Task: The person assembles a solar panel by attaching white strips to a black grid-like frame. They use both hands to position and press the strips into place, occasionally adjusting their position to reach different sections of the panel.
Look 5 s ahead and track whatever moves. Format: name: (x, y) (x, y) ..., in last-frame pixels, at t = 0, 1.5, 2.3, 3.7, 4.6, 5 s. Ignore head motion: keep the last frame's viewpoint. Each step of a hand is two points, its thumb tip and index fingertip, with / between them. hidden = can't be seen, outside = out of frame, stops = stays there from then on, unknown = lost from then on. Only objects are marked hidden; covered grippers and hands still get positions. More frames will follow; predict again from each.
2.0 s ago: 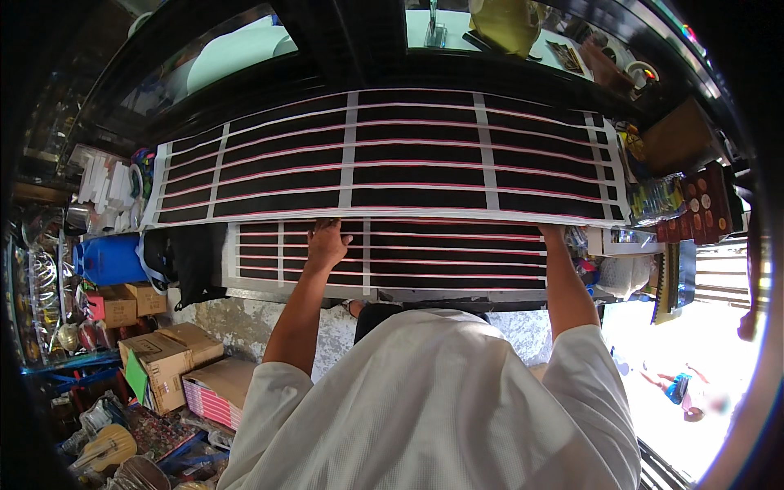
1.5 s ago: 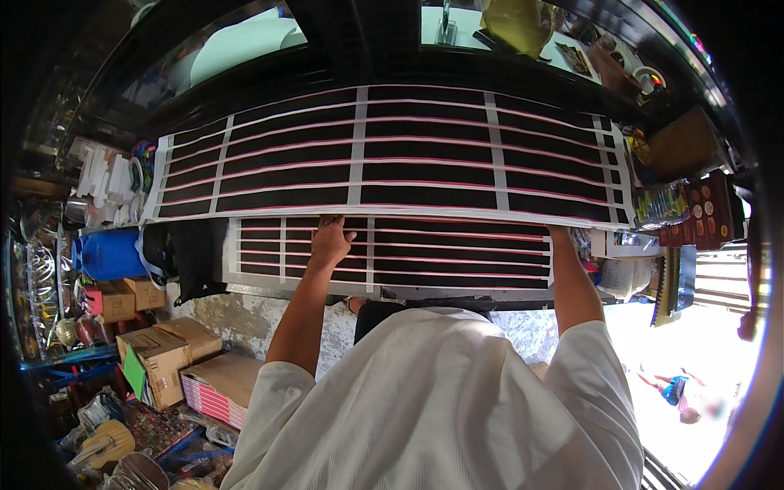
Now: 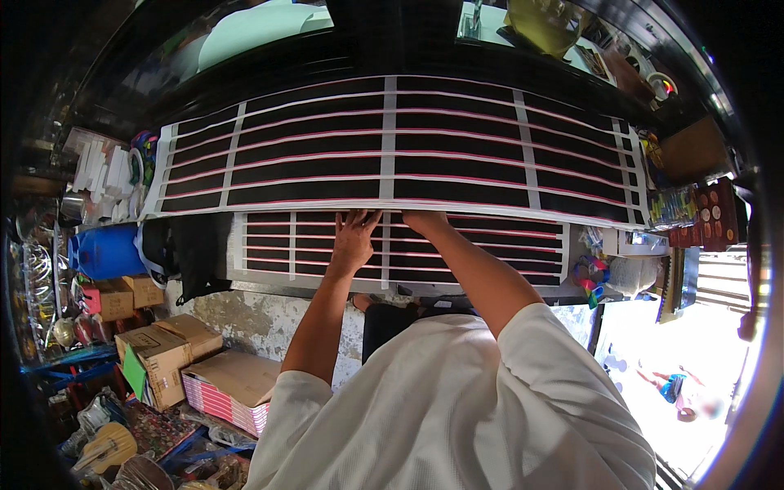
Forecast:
left hand: (366, 233)/(379, 208) (368, 231)/(374, 208) (379, 223)/(381, 215) (394, 195)/(398, 181) (393, 194)/(402, 176) (400, 199)/(410, 181)
right hand: (404, 203)/(401, 188) (394, 198)/(402, 179) (393, 199)/(401, 184) (392, 196)/(402, 177) (450, 221)/(454, 204) (497, 263)/(504, 252)

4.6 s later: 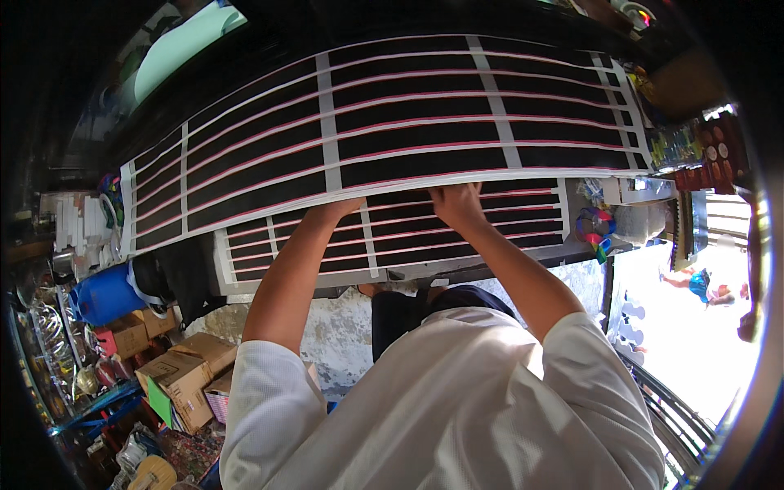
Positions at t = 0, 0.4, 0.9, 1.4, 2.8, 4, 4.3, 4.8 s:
left hand: (367, 176)/(372, 155) (374, 180)/(380, 159) (364, 190)/(367, 163) (353, 209)/(348, 190) (377, 205)/(360, 186) (241, 268)/(223, 271) (244, 264)/(236, 266) (241, 224)/(230, 220)
right hand: (434, 192)/(435, 174) (492, 229)/(496, 216) (510, 234)/(517, 221) (515, 244)/(521, 234) (509, 260)/(513, 250) (444, 269)/(446, 261) (421, 299)/(422, 291) (413, 315)/(415, 307)

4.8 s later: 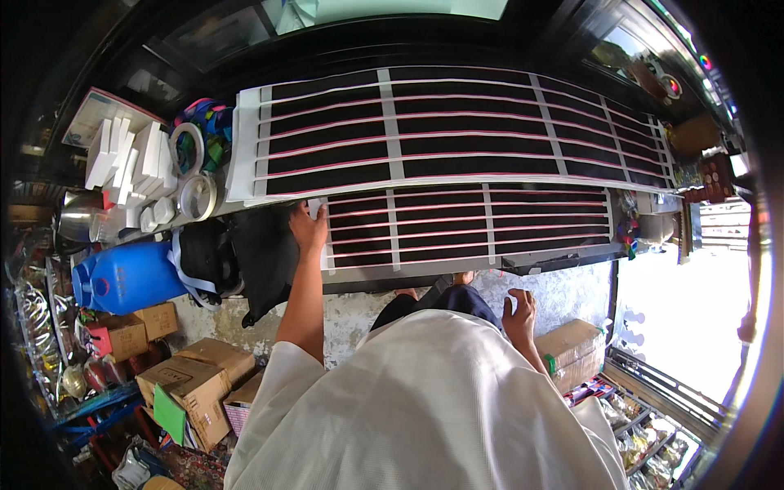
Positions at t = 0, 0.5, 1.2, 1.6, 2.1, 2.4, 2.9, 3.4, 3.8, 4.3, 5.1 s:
left hand: (323, 209)/(307, 205) (326, 232)/(319, 233) (327, 260)/(325, 257) (327, 261)/(326, 257) (325, 262)/(320, 249) (330, 269)/(325, 250) (332, 271)/(332, 261) (328, 264)/(331, 260) (314, 249)/(317, 246) (317, 247)/(329, 237) (338, 253)/(331, 242)
right hand: (509, 301)/(512, 293) (504, 301)/(507, 293) (493, 281)/(497, 273) (492, 286)/(496, 277) (493, 288)/(496, 279) (493, 291)/(496, 283) (492, 293)/(496, 283) (492, 295)/(495, 286) (490, 290)/(494, 280) (478, 252)/(486, 225) (475, 253)/(479, 229)

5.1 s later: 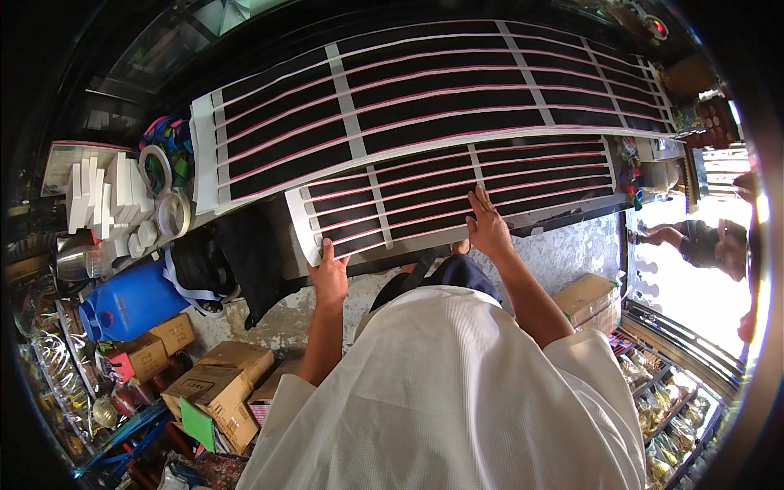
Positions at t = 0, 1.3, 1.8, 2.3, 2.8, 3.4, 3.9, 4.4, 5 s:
left hand: (328, 240)/(319, 230) (317, 236)/(318, 227) (316, 233)/(317, 224) (317, 244)/(317, 240) (316, 252)/(317, 248) (322, 249)/(327, 246) (384, 231)/(383, 235) (389, 229)/(389, 231) (390, 223)/(395, 232)
right hand: (471, 219)/(472, 193) (399, 243)/(395, 227) (394, 238)/(386, 222) (399, 266)/(387, 238) (401, 259)/(389, 245) (432, 253)/(424, 228) (437, 235)/(428, 208) (393, 205)/(381, 182) (395, 199)/(385, 175)

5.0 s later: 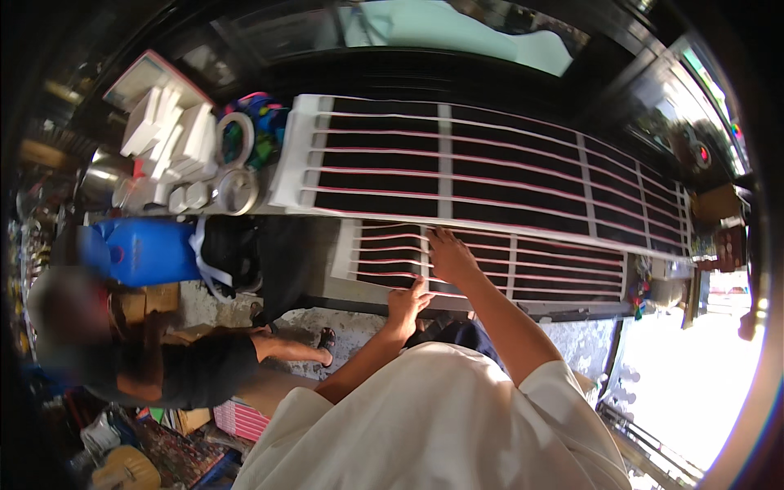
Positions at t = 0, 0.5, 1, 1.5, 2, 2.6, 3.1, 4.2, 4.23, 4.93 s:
left hand: (422, 276)/(422, 285) (432, 273)/(434, 292) (364, 269)/(368, 267) (353, 276)/(355, 267) (349, 280)/(351, 269) (327, 277)/(314, 270) (416, 251)/(420, 229) (409, 240)/(404, 215) (410, 240)/(406, 216) (409, 239)/(412, 214)
right hand: (433, 256)/(430, 232) (438, 253)/(436, 231) (441, 258)/(440, 234) (436, 238)/(441, 234) (432, 225)/(428, 216) (426, 258)/(421, 234) (486, 324)/(491, 308) (484, 340)/(489, 330) (485, 340)/(490, 330) (483, 342)/(485, 336)

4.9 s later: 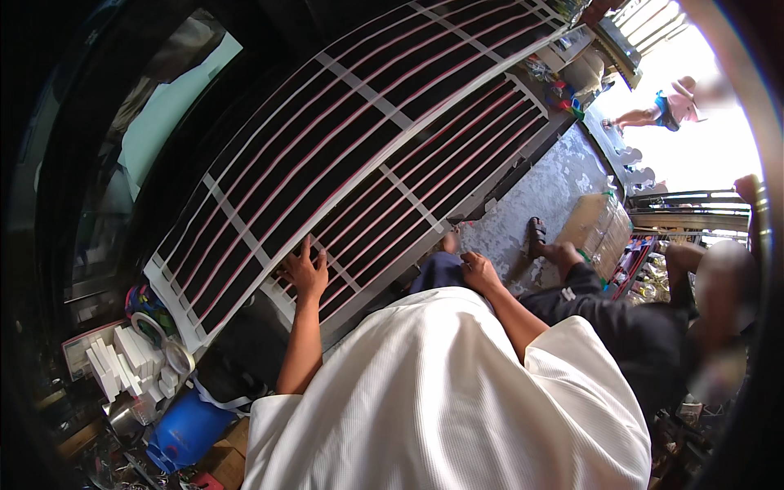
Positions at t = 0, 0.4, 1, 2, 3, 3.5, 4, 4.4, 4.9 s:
left hand: (324, 252)/(308, 233) (317, 251)/(304, 232) (365, 310)/(334, 300) (387, 312)/(366, 306) (417, 279)/(405, 280) (426, 303)/(421, 307) (366, 320)/(369, 319) (331, 309)/(338, 302) (341, 283)/(346, 278)
right hand: (462, 265)/(461, 258) (460, 267)/(461, 263) (488, 239)/(491, 231) (549, 102)/(551, 101) (546, 274)/(544, 277) (528, 203)/(527, 205) (547, 125)/(547, 123) (539, 116)/(540, 118) (539, 115)/(538, 119)

